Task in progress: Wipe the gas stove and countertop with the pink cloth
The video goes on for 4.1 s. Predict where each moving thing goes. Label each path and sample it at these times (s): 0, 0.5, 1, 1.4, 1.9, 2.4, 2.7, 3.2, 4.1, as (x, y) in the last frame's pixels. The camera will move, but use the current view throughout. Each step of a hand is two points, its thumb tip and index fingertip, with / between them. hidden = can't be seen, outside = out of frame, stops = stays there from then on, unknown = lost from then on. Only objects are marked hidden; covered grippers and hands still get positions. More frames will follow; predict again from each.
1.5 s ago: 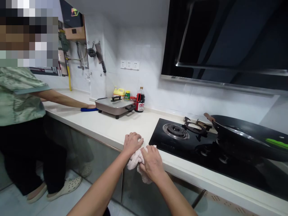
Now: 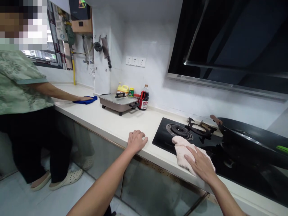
pink cloth: (189, 154) (156, 143) (199, 164) (174, 150) (167, 149) (182, 150) (167, 142) (144, 141) (198, 174)
left hand: (146, 138)/(145, 139) (145, 132)/(145, 135) (146, 135)/(144, 136) (147, 136)/(144, 136) (184, 162)/(178, 147) (198, 158)/(193, 152) (177, 143)/(175, 140) (154, 140)/(150, 134) (211, 196)/(208, 177)
right hand: (186, 157)/(186, 148) (148, 144)/(149, 137) (198, 167)/(195, 159) (165, 150)/(167, 144) (200, 161)/(196, 163) (205, 165)/(201, 165) (204, 167)/(201, 167) (203, 168)/(200, 166) unknown

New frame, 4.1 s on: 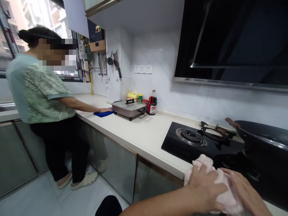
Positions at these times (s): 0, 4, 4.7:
pink cloth: (213, 183) (151, 125) (159, 141)
left hand: (230, 209)/(227, 188) (156, 126)/(155, 124) (163, 142)/(164, 140)

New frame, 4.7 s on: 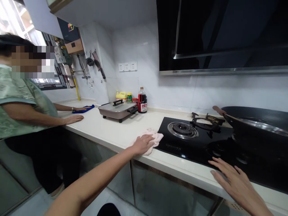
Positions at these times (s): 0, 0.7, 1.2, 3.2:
pink cloth: (150, 140) (162, 141) (191, 149) (137, 152)
left hand: (154, 142)/(155, 138) (172, 146)/(171, 145) (208, 160)/(202, 146) unknown
right hand: (214, 176)/(209, 165) (211, 173)/(208, 164) (213, 171)/(210, 162) (134, 161)/(134, 144)

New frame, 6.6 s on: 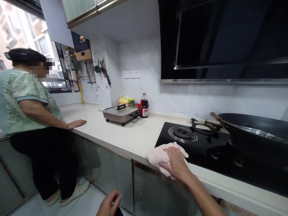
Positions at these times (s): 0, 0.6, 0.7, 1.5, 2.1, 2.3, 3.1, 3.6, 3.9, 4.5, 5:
pink cloth: (166, 157) (198, 154) (200, 157) (167, 144) (197, 141) (203, 139) (220, 148) (215, 141) (222, 142) (285, 187) (277, 193)
left hand: (126, 188)/(124, 196) (158, 148)/(159, 149) (159, 148)/(159, 149) (154, 141)/(153, 140) (158, 146)/(157, 148) (158, 146)/(157, 148) (157, 146)/(157, 147) (157, 144)/(156, 147) (156, 144)/(156, 146) (158, 145)/(157, 146) (158, 145)/(158, 146)
right hand: (162, 163)/(163, 152) (196, 157)/(199, 150) (196, 160)/(201, 153) (162, 147)/(165, 143) (193, 140)/(198, 141) (199, 138)/(204, 138) (224, 152)/(226, 154) (217, 142)/(211, 134) (229, 145)/(221, 138) outside/(277, 175) (254, 174)/(257, 168)

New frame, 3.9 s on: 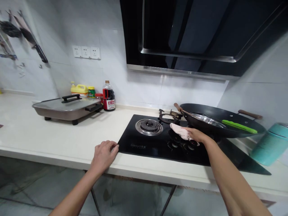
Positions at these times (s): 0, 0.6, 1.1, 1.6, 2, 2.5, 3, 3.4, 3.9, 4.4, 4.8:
pink cloth: (181, 131) (217, 161) (213, 168) (167, 161) (144, 151) (158, 145) (170, 128) (179, 137) (179, 138) (177, 130) (195, 140)
right hand: (186, 133)/(181, 128) (222, 162)/(213, 153) (200, 157)/(202, 150) (156, 153)/(157, 148) (137, 149)/(134, 143) (155, 151)/(152, 141) (168, 131)/(168, 124) (180, 141)/(177, 130) (183, 143)/(173, 131) (183, 136)/(178, 124) (199, 145)/(193, 136)

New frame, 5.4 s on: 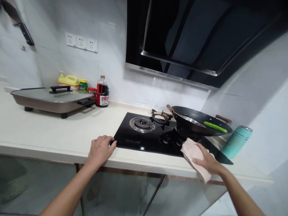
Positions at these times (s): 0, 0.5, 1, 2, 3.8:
pink cloth: (195, 158) (167, 159) (125, 153) (147, 165) (78, 159)
left hand: (115, 142)/(114, 143) (115, 142)/(114, 143) (112, 138)/(112, 142) (155, 184)/(154, 157) (71, 166)/(70, 150)
right hand: (195, 160)/(196, 147) (161, 155)/(163, 148) (113, 155)/(117, 143) (175, 149)/(172, 145) (169, 154)/(169, 150)

